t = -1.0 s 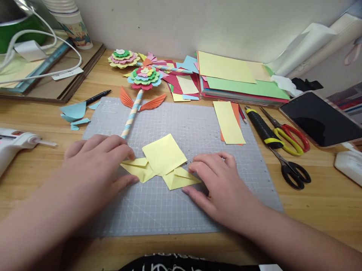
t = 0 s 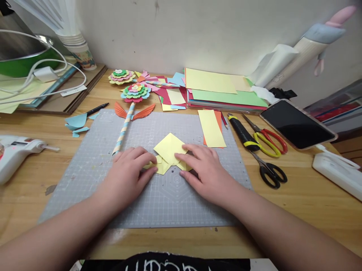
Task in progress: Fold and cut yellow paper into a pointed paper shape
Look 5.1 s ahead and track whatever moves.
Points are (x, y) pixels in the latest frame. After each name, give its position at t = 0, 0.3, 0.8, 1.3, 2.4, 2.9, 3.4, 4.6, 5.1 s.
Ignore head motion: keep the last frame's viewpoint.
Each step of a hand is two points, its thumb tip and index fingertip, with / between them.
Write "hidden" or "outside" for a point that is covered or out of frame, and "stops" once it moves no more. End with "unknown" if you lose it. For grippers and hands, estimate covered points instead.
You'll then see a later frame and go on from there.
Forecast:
folded yellow origami paper: (170, 154) (171, 154) (171, 155) (178, 168) (168, 148) (169, 149) (171, 145) (162, 136) (141, 102)
black-handled scissors: (268, 170) (268, 170) (268, 170) (268, 170) (268, 170) (268, 170) (268, 170) (278, 190) (164, 160)
left hand: (155, 165)/(156, 165) (159, 166)/(154, 148) (163, 160)/(163, 139) (161, 157)/(167, 137) (173, 155)/(168, 167) (173, 156)/(168, 162) (175, 161)/(168, 170) (165, 150)/(152, 169) (149, 118)/(141, 133)
right hand: (182, 170)/(175, 158) (182, 170)/(181, 142) (183, 162)/(184, 135) (184, 153)/(184, 152) (175, 156)/(172, 168) (173, 159)/(172, 168) (174, 157)/(172, 164) (267, 192)/(264, 190) (162, 157)/(156, 164)

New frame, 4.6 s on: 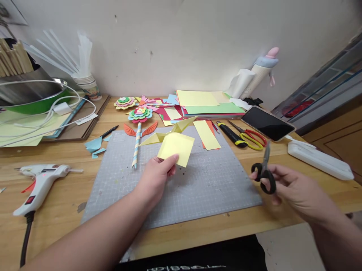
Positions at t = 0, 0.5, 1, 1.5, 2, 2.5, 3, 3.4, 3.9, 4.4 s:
folded yellow origami paper: (175, 144) (158, 122) (162, 130) (164, 131) (165, 132) (164, 131) (163, 131) (162, 132) (167, 135) (165, 135)
black-handled scissors: (264, 170) (181, 160) (182, 167) stops
left hand: (180, 153)/(172, 170) (164, 132)/(159, 144) (169, 142)/(162, 158) (170, 142)/(162, 160) (170, 144)/(163, 160) (170, 142)/(162, 158) (168, 141)/(161, 156) (167, 141)/(158, 158) (173, 145)/(165, 159) (173, 145)/(164, 158)
right hand: (258, 174)/(257, 174) (180, 158)/(173, 167) (179, 172)/(178, 175) (182, 174)/(178, 176) (181, 173)/(178, 175) (179, 171)/(176, 177) (178, 169)/(178, 177) (177, 170)/(180, 178) (181, 167)/(180, 175) (178, 168)/(181, 176)

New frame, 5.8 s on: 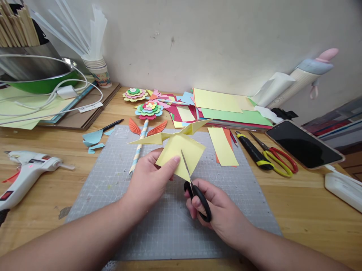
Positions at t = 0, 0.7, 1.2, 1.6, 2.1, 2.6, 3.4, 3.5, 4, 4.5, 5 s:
folded yellow origami paper: (180, 151) (184, 158) (183, 157) (186, 162) (187, 162) (186, 162) (185, 162) (185, 162) (184, 161) (171, 150) (199, 195)
black-handled scissors: (194, 190) (197, 191) (194, 189) (197, 191) (198, 191) (197, 189) (197, 189) (197, 189) (196, 189) (206, 178) (226, 172)
left hand: (181, 156)/(174, 168) (184, 159)/(182, 170) (180, 152)/(180, 159) (184, 156)/(180, 165) (185, 157)/(181, 166) (186, 158)/(182, 166) (186, 157)/(182, 166) (186, 157)/(181, 165) (183, 155)/(180, 165) (171, 146)/(171, 153) (205, 187)/(196, 194)
right hand: (187, 193)/(187, 199) (190, 194)/(186, 194) (187, 191)/(188, 199) (188, 194)/(187, 198) (189, 192)/(188, 195) (186, 192)/(188, 198) (186, 192)/(189, 200) (186, 191)/(190, 199) (184, 193)/(191, 199) (203, 186)/(209, 186) (238, 156)/(237, 164)

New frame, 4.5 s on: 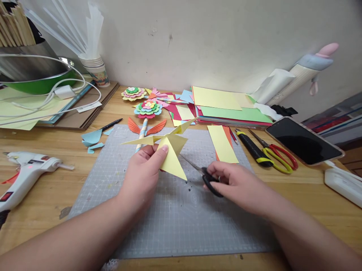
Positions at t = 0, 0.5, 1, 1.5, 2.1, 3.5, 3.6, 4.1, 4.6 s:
folded yellow origami paper: (171, 149) (199, 193) (199, 212) (194, 194) (194, 179) (186, 177) (186, 177) (182, 180) (180, 183)
black-handled scissors: (206, 176) (225, 170) stops
left hand: (170, 144)/(170, 152) (204, 185)/(196, 192) (200, 203)/(186, 207) (193, 183)/(182, 189) (187, 187)/(184, 169) (179, 175)/(175, 161) (178, 176)/(175, 162) (175, 181)/(175, 161) (173, 179)/(175, 161)
right hand: (203, 184)/(209, 184) (237, 154)/(237, 161) (201, 197)/(205, 209) (199, 181)/(196, 192) (201, 171)/(193, 174) (206, 170)/(204, 163) (204, 177)/(198, 174) (191, 196)/(184, 188) (192, 199)/(184, 191)

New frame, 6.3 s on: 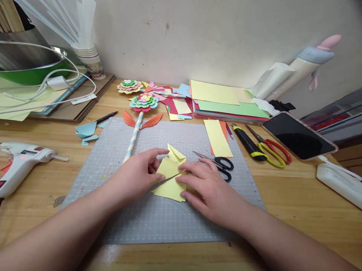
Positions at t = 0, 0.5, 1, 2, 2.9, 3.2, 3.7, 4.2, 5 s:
left hand: (165, 174)/(169, 152) (156, 169)/(168, 152) (164, 179)/(168, 182) (161, 195)/(178, 183) (169, 175)/(174, 180) (171, 172)/(173, 179) (170, 170)/(172, 179) (169, 168)/(165, 179) (163, 169)/(156, 177)
right hand: (184, 190)/(177, 184) (183, 189)/(177, 187) (183, 191)/(178, 189) (192, 189)/(189, 195) (196, 190)/(193, 195) (201, 184)/(194, 192) (189, 191)/(186, 196) (190, 188)/(187, 193) (187, 189)/(187, 195)

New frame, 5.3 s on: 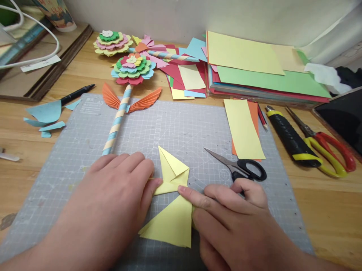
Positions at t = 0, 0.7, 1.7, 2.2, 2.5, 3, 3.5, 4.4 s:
left hand: (156, 176)/(148, 187) (147, 218)/(175, 197) (147, 216)/(174, 198) (153, 187)/(152, 174) (158, 180)/(152, 189) (159, 178)/(153, 190) (158, 177)/(152, 187) (161, 178)/(156, 183)
right hand: (193, 220)/(193, 221) (212, 220)/(205, 232) (192, 226)/(189, 222) (192, 226)/(193, 225) (194, 223)/(189, 225) (188, 228)/(180, 222) (190, 224)/(181, 225) (188, 239)/(177, 233)

